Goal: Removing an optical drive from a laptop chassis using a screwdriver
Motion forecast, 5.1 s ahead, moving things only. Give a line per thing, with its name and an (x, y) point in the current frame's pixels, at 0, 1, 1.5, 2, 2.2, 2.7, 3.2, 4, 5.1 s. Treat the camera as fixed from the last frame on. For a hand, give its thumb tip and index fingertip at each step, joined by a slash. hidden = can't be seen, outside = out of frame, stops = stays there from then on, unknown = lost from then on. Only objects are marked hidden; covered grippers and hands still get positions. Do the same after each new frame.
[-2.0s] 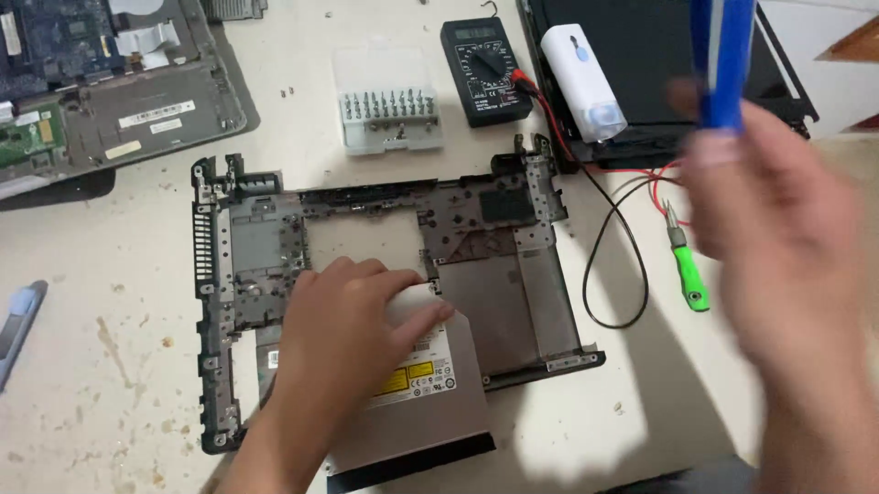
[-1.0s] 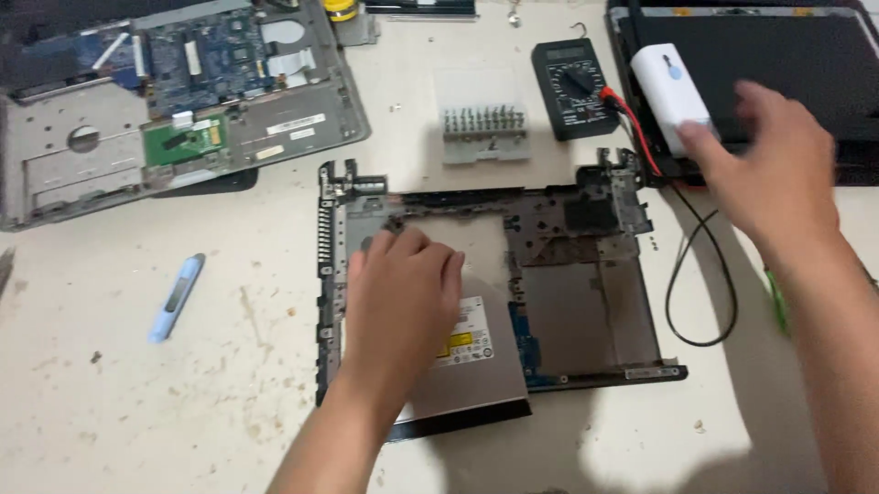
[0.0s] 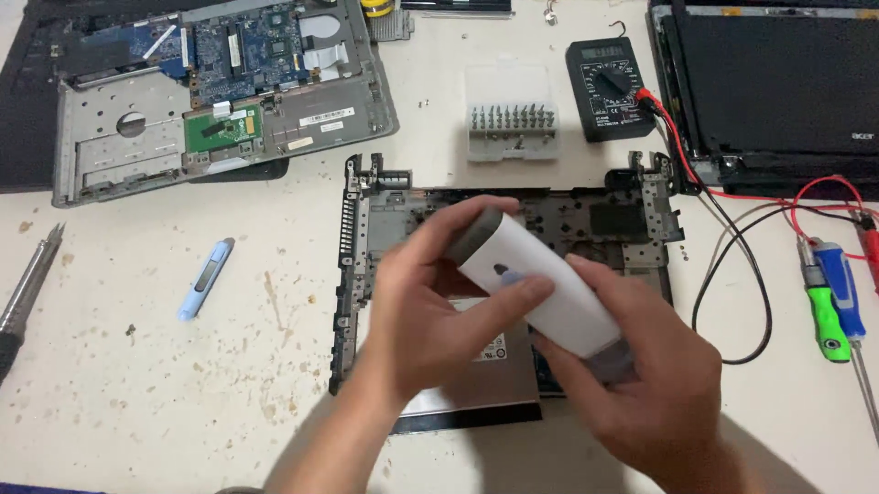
silver optical drive with yellow label: (464, 354) (461, 341) (497, 313) (533, 305) (546, 315) (545, 270) (541, 247) (532, 212) (480, 178)
white cleaning brush with blue slider: (543, 291) (681, 207) (707, 296) (770, 264) (681, 316) (737, 238) (748, 243) (833, 201) (622, 339)
left hand: (544, 287)/(515, 215) (469, 324)/(413, 267) (443, 234)/(444, 231) (523, 285)/(528, 238) (542, 303)/(548, 277) (545, 273)/(535, 272) (548, 270)/(547, 227) (488, 246)/(544, 183) (477, 194)/(476, 162)
right hand: (548, 340)/(577, 265) (602, 230)/(619, 185) (586, 253)/(650, 218) (611, 246)/(684, 195) (543, 299)/(586, 231) (589, 244)/(643, 189) (601, 242)/(645, 184) (747, 187)/(792, 130) (531, 281)/(558, 288)

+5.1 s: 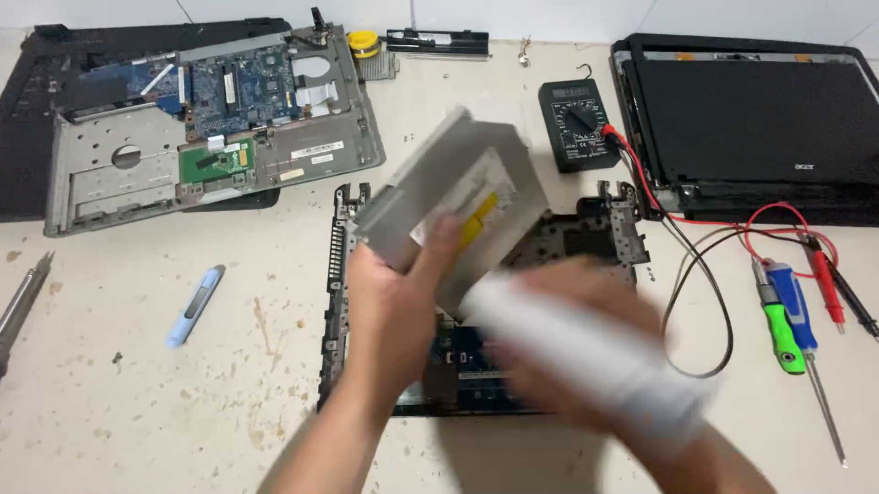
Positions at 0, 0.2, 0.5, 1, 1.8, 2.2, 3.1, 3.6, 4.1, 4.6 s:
silver optical drive with yellow label: (456, 209) (417, 219) (420, 226) (441, 249) (448, 251) (439, 248) (438, 247) (464, 267) (449, 253) (451, 249)
white cleaning brush with blue slider: (588, 354) (631, 253) (637, 259) (590, 299) (578, 258) (578, 271) (698, 254) (746, 282) (737, 305) (586, 332)
left hand: (452, 224)/(452, 194) (412, 219)/(399, 191) (411, 225)/(395, 191) (425, 247)/(415, 214) (430, 251)/(423, 221) (423, 249)/(419, 221) (419, 252)/(405, 219) (460, 290)/(430, 241) (425, 273)/(409, 234) (426, 270)/(414, 227)
right hand: (505, 302)/(530, 308) (560, 258)/(586, 220) (556, 290)/(569, 247) (541, 339)/(553, 318) (528, 292)/(546, 262) (554, 290)/(559, 257) (632, 289)/(654, 277) (664, 296)/(678, 278) (651, 347)/(675, 327) (549, 345)/(564, 314)

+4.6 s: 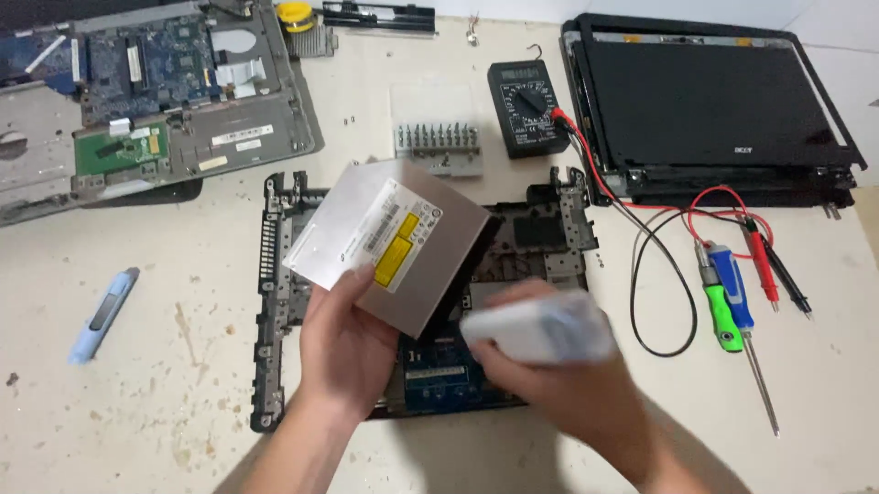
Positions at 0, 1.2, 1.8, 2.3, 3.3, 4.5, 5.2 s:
silver optical drive with yellow label: (394, 247) (391, 245) (397, 250) (409, 257) (426, 329) (706, 231) (618, 296)
white cleaning brush with blue slider: (536, 329) (665, 296) (670, 233) (717, 119) (644, 116) stops
left hand: (365, 271)/(355, 223) (362, 271)/(357, 224) (365, 274)/(361, 227) (384, 274)/(370, 225) (265, 263)/(325, 189) (234, 288)/(244, 273) (431, 369)/(425, 307)
right hand: (501, 342)/(516, 309) (604, 338)/(618, 323) (657, 281)/(649, 250) (692, 154)/(687, 154) (526, 331)/(512, 287) (743, 268)/(721, 255) (684, 284)/(667, 262)

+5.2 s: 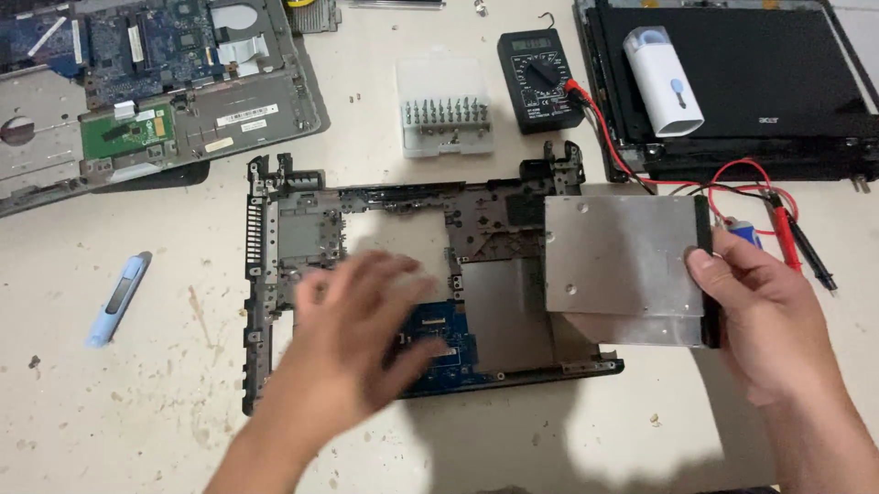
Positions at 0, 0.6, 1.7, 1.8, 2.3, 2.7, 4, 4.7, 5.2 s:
silver optical drive with yellow label: (629, 270) (673, 313) (584, 274) (578, 278) (542, 296) (538, 299) (625, 244) (636, 229) (675, 209)
left hand: (437, 343)/(429, 281) (468, 389)/(459, 306) (468, 370)/(452, 273) (454, 391)/(439, 288) (452, 399)/(438, 295) (475, 403)/(448, 281) (463, 374)/(447, 298) (477, 391)/(483, 378) (494, 388)/(492, 387)
right hand: (698, 256)/(681, 234) (680, 272)/(655, 251) (638, 267)/(619, 236) (630, 269)/(613, 241) (595, 288)/(598, 301) (588, 293)/(600, 259) (693, 239)/(685, 239) (707, 225)/(698, 232) (743, 214)/(736, 218)

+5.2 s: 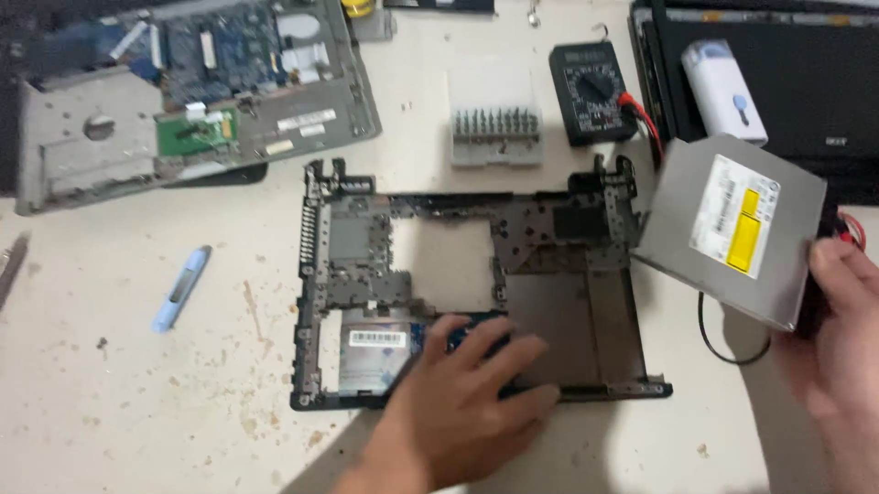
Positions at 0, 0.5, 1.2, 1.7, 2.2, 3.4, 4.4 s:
silver optical drive with yellow label: (735, 231) (485, 327) (374, 231) (421, 229) (719, 217) (524, 276) (447, 233)
left hand: (542, 403)/(540, 402) (303, 263)/(410, 248) (280, 223)/(301, 212) (359, 237)/(353, 196) (414, 255)/(410, 213) (489, 282)/(487, 258) (405, 238)/(399, 198)
right hand: (813, 240)/(804, 244) (606, 311)/(600, 291) (697, 269)/(690, 243) (643, 269)/(626, 245) (767, 243)/(755, 231) (580, 300)/(567, 264) (667, 260)/(670, 238)

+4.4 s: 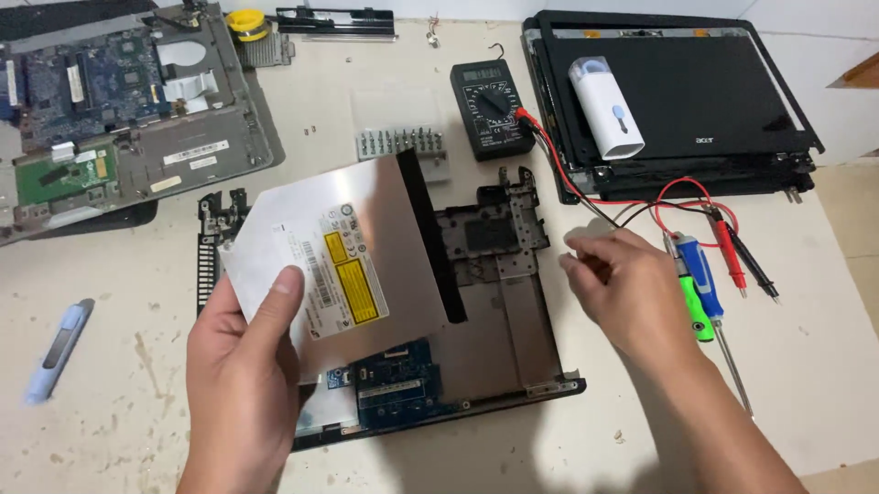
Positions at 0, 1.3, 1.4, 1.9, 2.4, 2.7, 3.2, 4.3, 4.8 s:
silver optical drive with yellow label: (341, 263) (277, 256) (276, 254) (275, 255) (242, 238) (214, 237) (194, 240) (655, 219) (655, 220)
left hand: (288, 276)/(288, 231) (217, 278)/(218, 234) (218, 278)/(218, 233) (215, 277)/(216, 233) (174, 264)/(180, 224) (141, 267)/(149, 223) (135, 267)/(142, 231) (257, 312)/(272, 282) (310, 442)/(314, 350)
right hand: (568, 263)/(569, 242) (579, 265)/(579, 248) (580, 261)/(578, 252) (590, 262)/(585, 262) (594, 245)/(595, 245) (481, 180)/(489, 192) (391, 152)/(388, 156) (684, 269)/(666, 252) unknown

